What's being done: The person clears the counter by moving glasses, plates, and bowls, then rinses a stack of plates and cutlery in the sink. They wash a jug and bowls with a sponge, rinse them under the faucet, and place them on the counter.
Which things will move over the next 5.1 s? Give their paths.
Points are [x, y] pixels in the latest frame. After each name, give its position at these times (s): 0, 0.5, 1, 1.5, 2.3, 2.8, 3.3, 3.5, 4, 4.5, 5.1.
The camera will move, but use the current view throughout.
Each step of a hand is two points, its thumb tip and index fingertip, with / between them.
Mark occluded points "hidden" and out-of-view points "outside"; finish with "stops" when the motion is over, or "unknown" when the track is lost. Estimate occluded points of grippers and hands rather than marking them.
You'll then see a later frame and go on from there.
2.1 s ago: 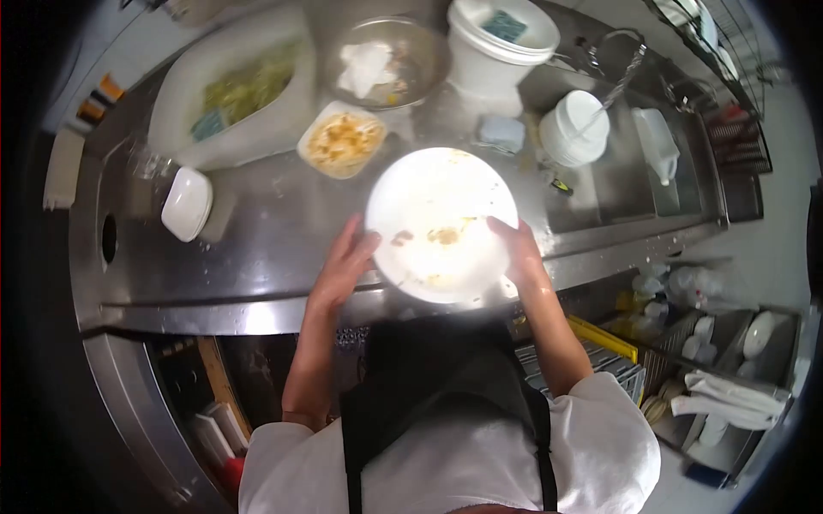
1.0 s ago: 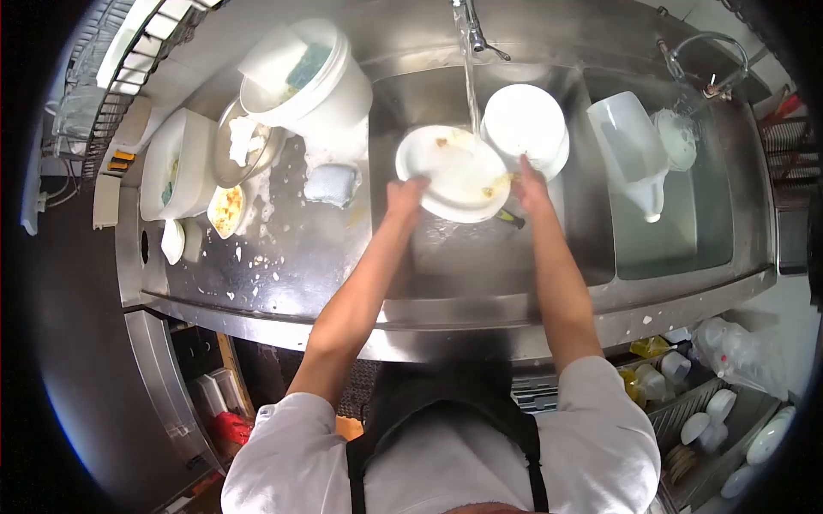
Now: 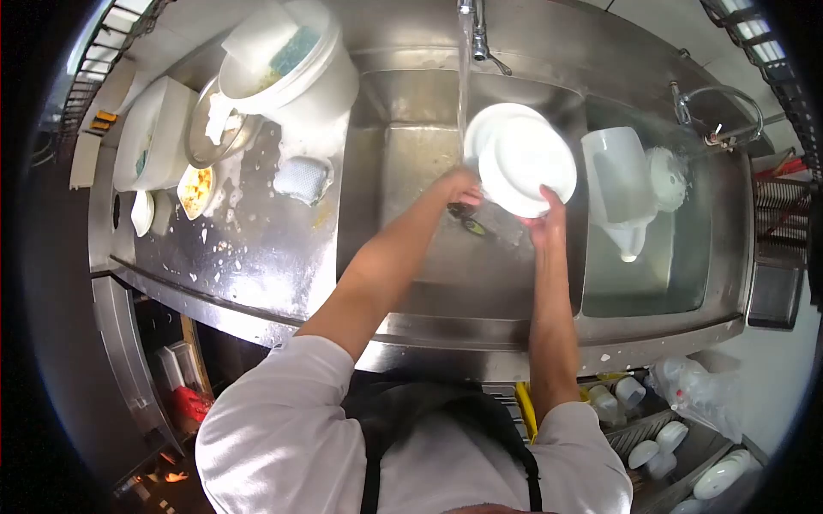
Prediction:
small round white plates: [527, 167] [522, 139] stops
square white bowl with orange sauce: [195, 190] [195, 190] [195, 190] [195, 190] [444, 178] [428, 190] [392, 158] [392, 158] hidden hidden hidden
plain square white bowl: [143, 212] [143, 212] [143, 212] [142, 210] [194, 250] [338, 240] [444, 183] [434, 170] [409, 151] stops
soapy green scouring pad: [302, 179] [302, 179] [302, 179] [302, 179] [302, 179] [302, 179] [302, 179] [302, 179] [313, 176] [411, 179] [445, 181]
left hand: [484, 175]/[485, 179] [391, 273]/[400, 263] [205, 270]/[208, 260] [145, 224]/[153, 222] [184, 270]/[193, 266] [303, 260]/[312, 253] [410, 196]/[413, 196] [399, 197]/[393, 189] [298, 199]/[294, 164] [406, 183]/[409, 163] [447, 159]/[450, 159]
right hand: [544, 187]/[540, 183] [526, 163]/[513, 178] [466, 123]/[460, 120] [192, 205]/[210, 200] [461, 203]/[463, 204] [438, 198]/[433, 201] [470, 186]/[456, 181] [453, 181]/[451, 174] [440, 177]/[443, 178] [454, 249]/[459, 238] [457, 202]/[474, 206]

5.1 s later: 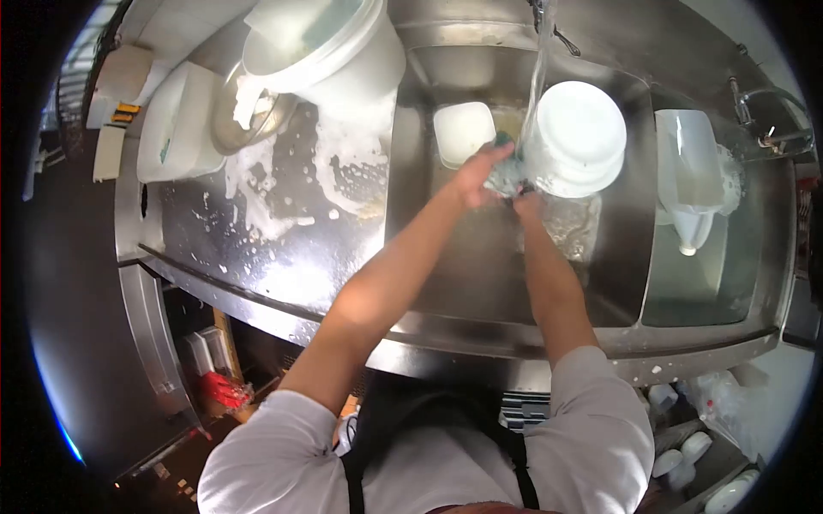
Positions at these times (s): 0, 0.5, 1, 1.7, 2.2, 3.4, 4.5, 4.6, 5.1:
soapy green scouring pad: [505, 171] [524, 169] [510, 145] [508, 132] [506, 123] [520, 140] [612, 204] [661, 240] [697, 401]
black scraper with yellow grip: [518, 191] [509, 203] [526, 158] [526, 145] [526, 135] [535, 141] [650, 251] [692, 296] [691, 415]
left hand: [511, 147]/[513, 146] [539, 142]/[532, 143] [515, 122]/[496, 121] [519, 111]/[513, 115] [499, 130]/[506, 126] [504, 124]/[506, 133] [642, 215]/[645, 204] [692, 253]/[689, 243] [726, 367]/[733, 346]
right hand: [511, 191]/[528, 196] [518, 199]/[521, 201] [529, 157]/[538, 152] [526, 118]/[541, 122] [507, 135]/[534, 120] [534, 141]/[533, 133] [663, 241]/[663, 225] [702, 289]/[709, 276] [697, 422]/[698, 414]

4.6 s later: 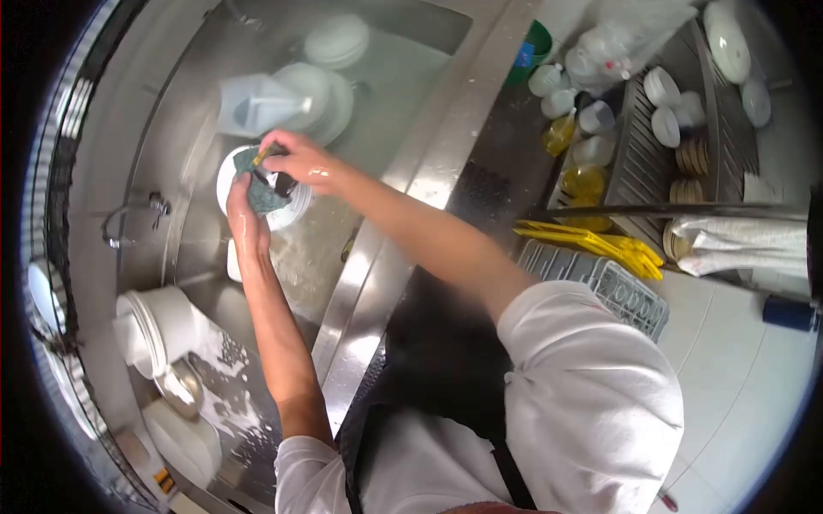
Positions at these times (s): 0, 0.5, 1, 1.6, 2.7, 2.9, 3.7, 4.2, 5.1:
soapy green scouring pad: [259, 184] [568, 85] [610, 108] hidden hidden hidden hidden hidden hidden
black scraper with yellow grip: [274, 172] [576, 98] [605, 110] hidden hidden hidden hidden hidden hidden
cut-open translucent plastic jug: [260, 105] [260, 105] [260, 105] [260, 105] [226, 108] [242, 112] [389, 75] [357, 71] [295, 367]
steel colander bowl: [180, 387] [180, 387] [180, 387] [180, 387] [180, 387] [180, 387] [265, 459] [453, 490] [533, 449]
crumpled white paper napkins: [177, 387] [177, 387] [177, 387] [177, 387] [177, 387] [177, 387] [264, 457] [450, 484] [512, 414]
left hand: [242, 176]/[253, 164] [485, 58]/[466, 46] [536, 29]/[525, 5] [527, 14]/[523, 9] [258, 379]/[250, 374] [215, 391]/[202, 392] [293, 464]/[285, 466] [465, 473]/[463, 478] [545, 455]/[542, 451]
right hand: [264, 166]/[260, 155] [588, 90]/[582, 87] [616, 110]/[606, 118] [549, 82]/[542, 84] [260, 90]/[261, 98] [264, 76]/[269, 86] [399, 66]/[395, 48] [381, 34]/[389, 38] [289, 330]/[281, 326]

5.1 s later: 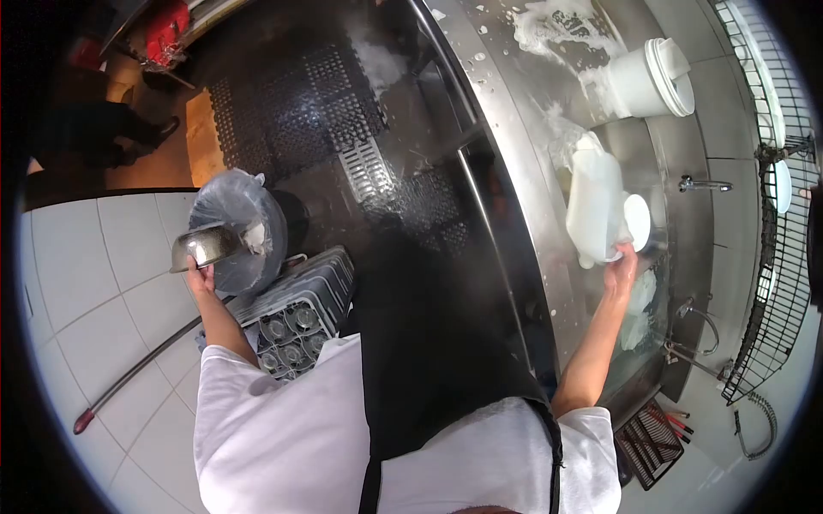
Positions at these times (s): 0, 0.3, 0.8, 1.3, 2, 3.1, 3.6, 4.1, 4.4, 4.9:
cut-open translucent plastic jug: [595, 202] [577, 210] [640, 218] [610, 378] [683, 297] [662, 307] [599, 360] [636, 294] [606, 218] [634, 244]
steel colander bowl: [206, 247] [205, 262] [228, 254] [370, 242] [642, 194] [604, 217] [628, 153] [654, 78] [589, 28] [550, 17]
left hand: [188, 256]/[192, 251] [190, 260]/[196, 254] [194, 275]/[197, 260] [349, 292]/[349, 255] [681, 189]/[676, 186] [616, 229]/[615, 221] [653, 132]/[643, 137] [697, 117]/[689, 108] [606, 44]/[611, 35] [562, 59]/[575, 56]
right hand: [620, 242]/[622, 236] [619, 226]/[617, 233] [684, 250]/[665, 242] [612, 383]/[619, 386] [713, 318]/[702, 326] [679, 344]/[681, 349] [614, 370]/[617, 373] [645, 339]/[648, 338] [640, 262]/[642, 268] [658, 291]/[658, 287]

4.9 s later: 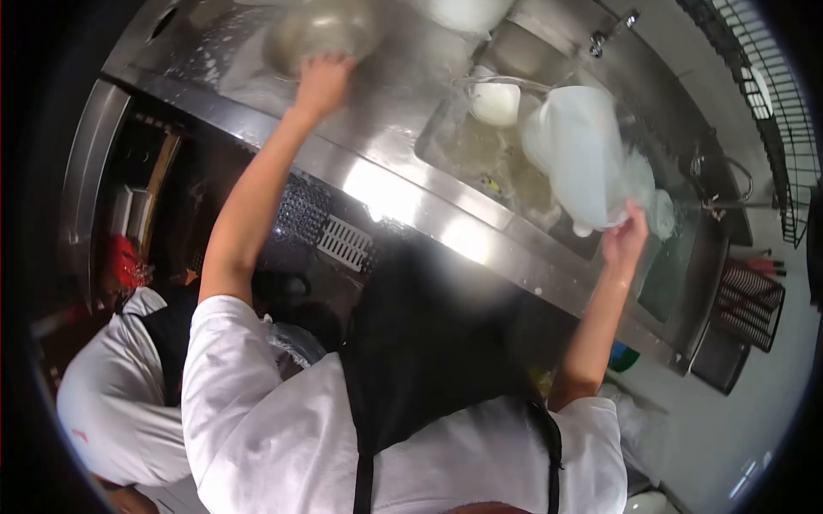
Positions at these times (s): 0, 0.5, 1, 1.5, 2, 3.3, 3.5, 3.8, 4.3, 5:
utensil with green and black handle: [490, 184] [492, 188] [493, 192] [507, 169] [561, 177] hidden hidden hidden hidden hidden
cut-open translucent plastic jug: [585, 157] [634, 234] [604, 240] [594, 213] [634, 201] [675, 196] [675, 196] [675, 196] [675, 196] [693, 207]
steel colander bowl: [321, 39] [324, 34] [324, 34] [324, 34] [324, 34] [324, 34] [324, 34] [324, 34] [324, 34] [357, 56]
left hand: [344, 78]/[352, 62] [509, 179]/[512, 174] [515, 195]/[516, 189] [552, 151]/[547, 156] [625, 156]/[624, 156] [648, 358]/[662, 345] [645, 353]/[660, 341] [641, 338]/[647, 327] [389, 72]/[381, 45] [380, 105]/[387, 93]
right hand: [629, 205]/[628, 199] [666, 257]/[666, 244] [658, 252]/[663, 259] [652, 242]/[653, 261] [675, 242]/[674, 242] [578, 420]/[578, 417] [590, 393]/[588, 389] [670, 370]/[668, 367] [689, 195]/[676, 193] [690, 213]/[673, 203]

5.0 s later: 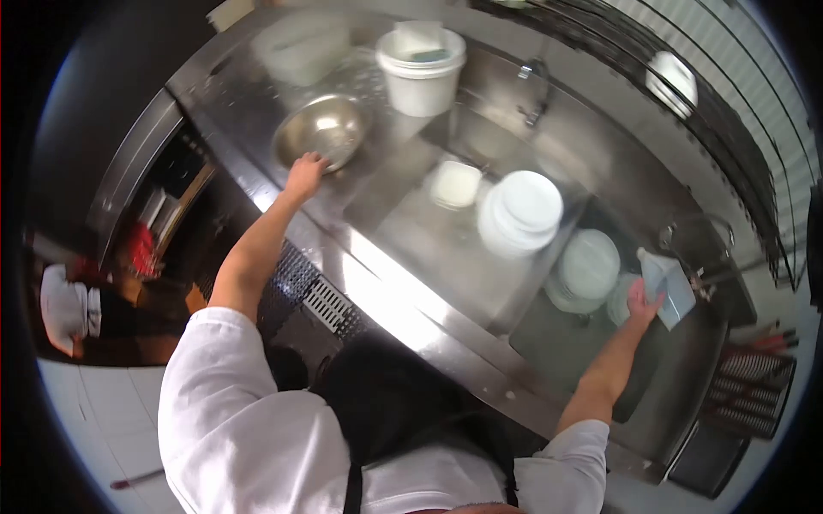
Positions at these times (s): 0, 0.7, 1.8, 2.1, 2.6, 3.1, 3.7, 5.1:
cut-open translucent plastic jug: [666, 285] [642, 332] [586, 357] [569, 323] [356, 257] [313, 166] [562, 329] [617, 379]
steel colander bowl: [321, 134] [308, 164] [223, 266] [228, 300] [249, 336] [251, 353] [271, 331] [291, 360]
left hand: [319, 172]/[327, 164] [308, 217]/[309, 207] [222, 293]/[215, 285] [228, 322]/[223, 313] [250, 358]/[247, 351] [257, 372]/[252, 365] [263, 349]/[261, 341] [283, 375]/[280, 369]
right hand: [662, 292]/[644, 284] [649, 349]/[651, 352] [614, 367]/[614, 370] [594, 353]/[593, 353] [389, 247]/[393, 251] [345, 147]/[336, 155] [608, 347]/[613, 351] [633, 341]/[643, 332]

